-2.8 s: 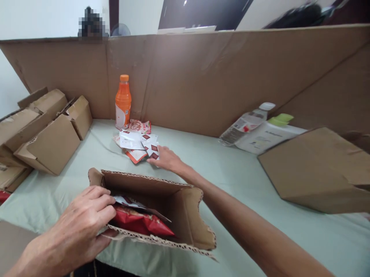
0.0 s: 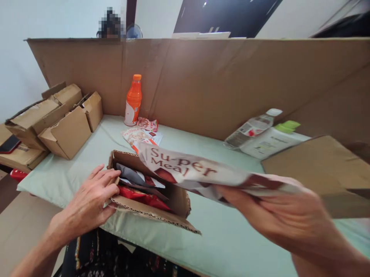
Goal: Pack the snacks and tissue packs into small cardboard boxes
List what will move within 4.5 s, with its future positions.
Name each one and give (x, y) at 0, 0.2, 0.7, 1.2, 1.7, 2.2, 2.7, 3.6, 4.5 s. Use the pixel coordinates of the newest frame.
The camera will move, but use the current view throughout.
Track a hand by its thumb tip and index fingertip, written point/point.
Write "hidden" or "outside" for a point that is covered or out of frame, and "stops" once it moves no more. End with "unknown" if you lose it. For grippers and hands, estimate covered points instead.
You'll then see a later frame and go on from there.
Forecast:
small cardboard box: (149, 192) (150, 190) (150, 193) (150, 194) (145, 186) (150, 185) (149, 186) (150, 191) (102, 124)
white Super Meal pouch: (211, 175) (154, 168) (144, 176) (126, 175) (143, 180) (143, 180) (143, 180) hidden hidden
left hand: (109, 199)/(117, 199) (107, 199)/(117, 198) (110, 197)/(118, 198) (111, 201)/(122, 201) (107, 199)/(108, 174) (112, 185)/(111, 171) (113, 179)/(116, 168) (117, 202)/(123, 174) (107, 137)/(103, 127)
right hand: (213, 184)/(200, 189) (174, 172)/(163, 178) (157, 183)/(150, 177) (132, 177)/(130, 182) (160, 171)/(148, 168) (190, 187)/(177, 186) (168, 156)/(159, 161) (174, 223)/(174, 188) (109, 157)/(107, 144)

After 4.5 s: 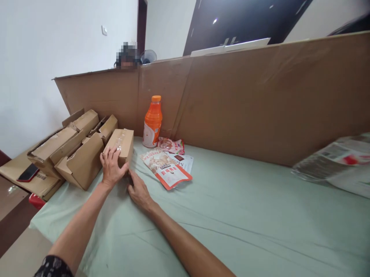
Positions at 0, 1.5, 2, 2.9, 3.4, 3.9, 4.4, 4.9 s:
small cardboard box: (120, 149) (126, 137) stops
small cardboard box with torn flap: hidden outside outside (194, 258) (189, 256) (176, 196) (224, 230) (224, 230)
orange and white macadamia pouch: (166, 168) (166, 168) (166, 168) (164, 167) (184, 169) outside hidden hidden
left hand: (125, 163)/(122, 152) outside outside/(149, 223) outside/(127, 211) outside/(126, 212) (158, 212)/(134, 175) unknown
right hand: (129, 186)/(126, 170) outside outside (177, 170)/(182, 170) (201, 178)/(202, 180) outside unknown

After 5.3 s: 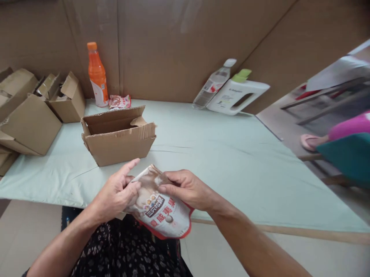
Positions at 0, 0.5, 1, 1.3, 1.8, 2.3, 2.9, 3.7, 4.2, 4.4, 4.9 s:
small cardboard box with torn flap: (119, 137) (119, 137) (119, 137) (119, 137) (119, 137) (119, 139) (121, 144) (133, 148) (134, 161) (133, 159) (131, 155)
orange and white macadamia pouch: (159, 204) (156, 199) (141, 201) (140, 204) (159, 185) (174, 36) (116, 128) (128, 149) (135, 164) stops
left hand: (145, 185)/(140, 162) (139, 179)/(134, 162) (133, 180)/(127, 164) (134, 183)/(129, 168) (107, 169)/(104, 149) (102, 150)/(112, 144) (100, 156)/(108, 154) (113, 159)/(117, 154) (111, 176)/(112, 177) (110, 173)/(110, 176) unknown
right hand: (157, 188)/(158, 194) (155, 178)/(151, 179) (152, 186)/(148, 183) (149, 191)/(144, 188) (165, 178)/(165, 181) (169, 43)/(145, 77) (118, 123)/(122, 124) (124, 150)/(128, 150) (141, 122)/(131, 130) (137, 106)/(133, 111) (119, 112)/(116, 107)

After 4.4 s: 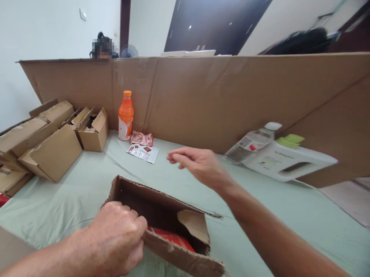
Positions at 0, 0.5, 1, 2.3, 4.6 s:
small cardboard box with torn flap: (164, 225) (158, 214) (154, 205) (157, 225) (156, 215)
white Super Meal pouch: (143, 152) (143, 152) (143, 152) (167, 152) (157, 225)
small red and pink snack packet: (142, 139) (142, 139) (144, 138) (190, 182) (286, 273)
right hand: (174, 156)/(166, 158) (143, 147)/(140, 140) (141, 146)/(142, 140) (172, 161)/(168, 160) (231, 231)/(208, 205)

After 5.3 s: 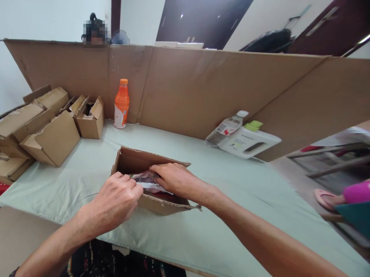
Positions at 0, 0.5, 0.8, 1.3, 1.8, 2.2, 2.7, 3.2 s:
small cardboard box with torn flap: (151, 182) (151, 177) (151, 178) (152, 179) (151, 185) (150, 185) (137, 179) (82, 154)
left hand: (131, 191)/(132, 199) (130, 188)/(134, 196) (131, 195)/(138, 206) (121, 198)/(114, 167) (119, 183)/(113, 161) (120, 181)/(124, 167) (115, 201)/(116, 186) (74, 165)/(71, 158)
right hand: (158, 176)/(152, 176) (164, 179)/(162, 180) (168, 178)/(164, 180) (165, 172)/(153, 166) (178, 170)/(169, 165) (182, 191)/(176, 178) (164, 171)/(159, 163) (105, 127)/(107, 125)

